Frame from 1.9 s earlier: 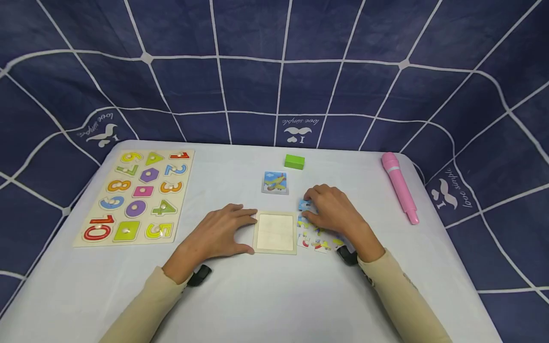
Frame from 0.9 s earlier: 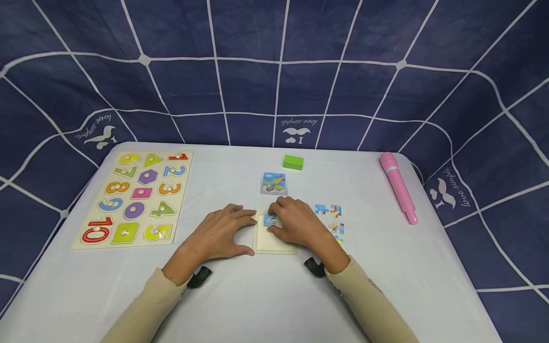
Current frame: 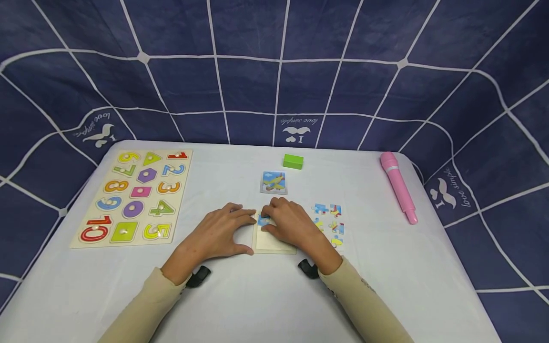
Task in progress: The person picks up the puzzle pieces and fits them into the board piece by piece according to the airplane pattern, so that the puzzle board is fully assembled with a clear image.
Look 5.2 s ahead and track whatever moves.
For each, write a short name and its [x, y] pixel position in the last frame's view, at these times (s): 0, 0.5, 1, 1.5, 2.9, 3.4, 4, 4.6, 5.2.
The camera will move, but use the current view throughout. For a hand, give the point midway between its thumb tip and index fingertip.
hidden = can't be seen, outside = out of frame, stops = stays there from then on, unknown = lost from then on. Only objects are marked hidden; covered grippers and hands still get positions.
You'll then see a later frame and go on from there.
blue sky edge puzzle piece: [321, 209] [321, 209] hidden hidden [321, 208] [311, 207] [293, 213] [276, 220] [274, 219]
right hand: [259, 224] [260, 222] [278, 217] [300, 208] [319, 211] [310, 211] [291, 216] [276, 226] [274, 225]

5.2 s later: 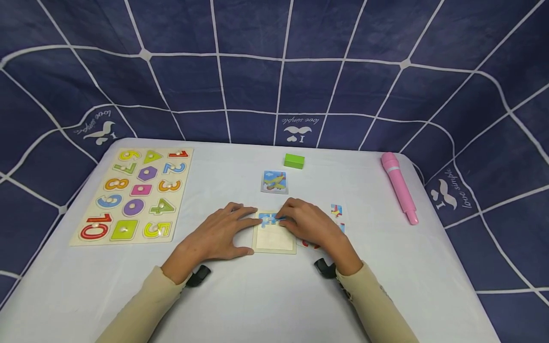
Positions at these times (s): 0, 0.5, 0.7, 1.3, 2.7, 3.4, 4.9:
corner puzzle piece with red airplane tail: [336, 210] [336, 210] [336, 210] [336, 210] [336, 210] [337, 210] [318, 209]
right hand: [275, 224] [273, 225] [273, 225] [273, 225] [327, 208] [333, 214] [316, 214]

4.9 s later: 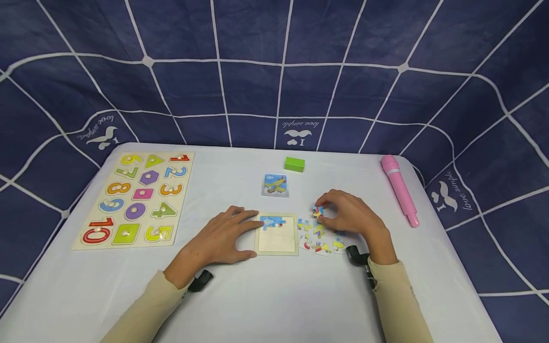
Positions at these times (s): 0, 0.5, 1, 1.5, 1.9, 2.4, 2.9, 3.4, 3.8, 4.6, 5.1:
corner puzzle piece with red airplane tail: [318, 212] [304, 215] [294, 219] [291, 222] stops
right hand: [317, 216] [301, 220] [290, 224] [285, 226] [284, 228] [285, 229] [299, 221] [303, 227] [303, 227] [303, 224] [299, 223]

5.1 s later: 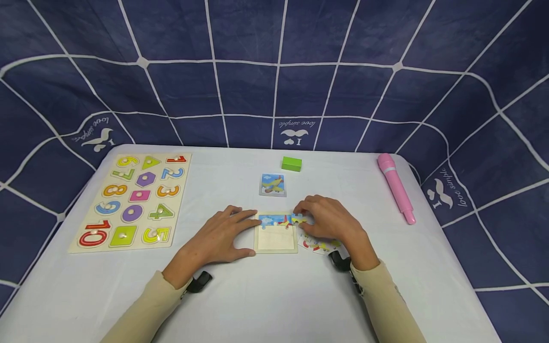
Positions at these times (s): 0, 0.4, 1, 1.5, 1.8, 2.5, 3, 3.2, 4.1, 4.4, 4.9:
puzzle piece with yellow airplane nose: [296, 219] [289, 223] [275, 229] [268, 232] stops
right hand: [296, 222] [288, 225] [273, 232] [264, 237] [263, 237] [261, 236] [264, 235] [267, 233] [286, 224] [292, 225] [302, 226]

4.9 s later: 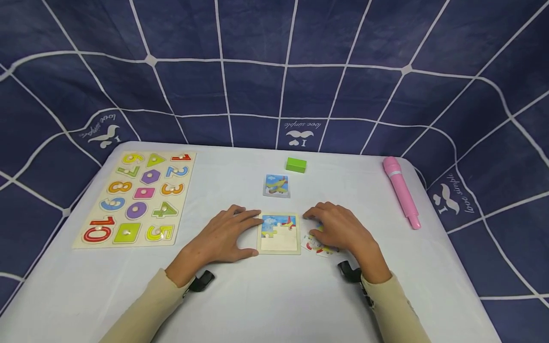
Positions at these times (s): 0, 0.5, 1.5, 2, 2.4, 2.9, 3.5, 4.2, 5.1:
puzzle piece with yellow airplane body: hidden [322, 228] [319, 226] [312, 226] [300, 226] [286, 228] [279, 232] stops
right hand: [306, 227] [314, 232] [315, 231] [308, 231] [297, 232] [281, 234] [274, 237] [274, 238] [289, 234]

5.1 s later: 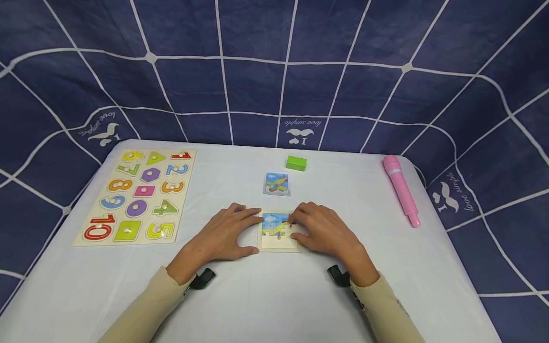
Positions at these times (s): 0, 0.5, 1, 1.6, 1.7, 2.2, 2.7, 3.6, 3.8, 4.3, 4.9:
blue and white edge puzzle piece: hidden hidden [340, 231] [341, 230] [341, 230] [340, 230] [334, 227] [310, 229] [305, 230] [293, 229] [291, 230]
right hand: [289, 232] [308, 230] [328, 231] [342, 232] [343, 233] [342, 233] [337, 231] [311, 232] [305, 234] [295, 236] [292, 236]

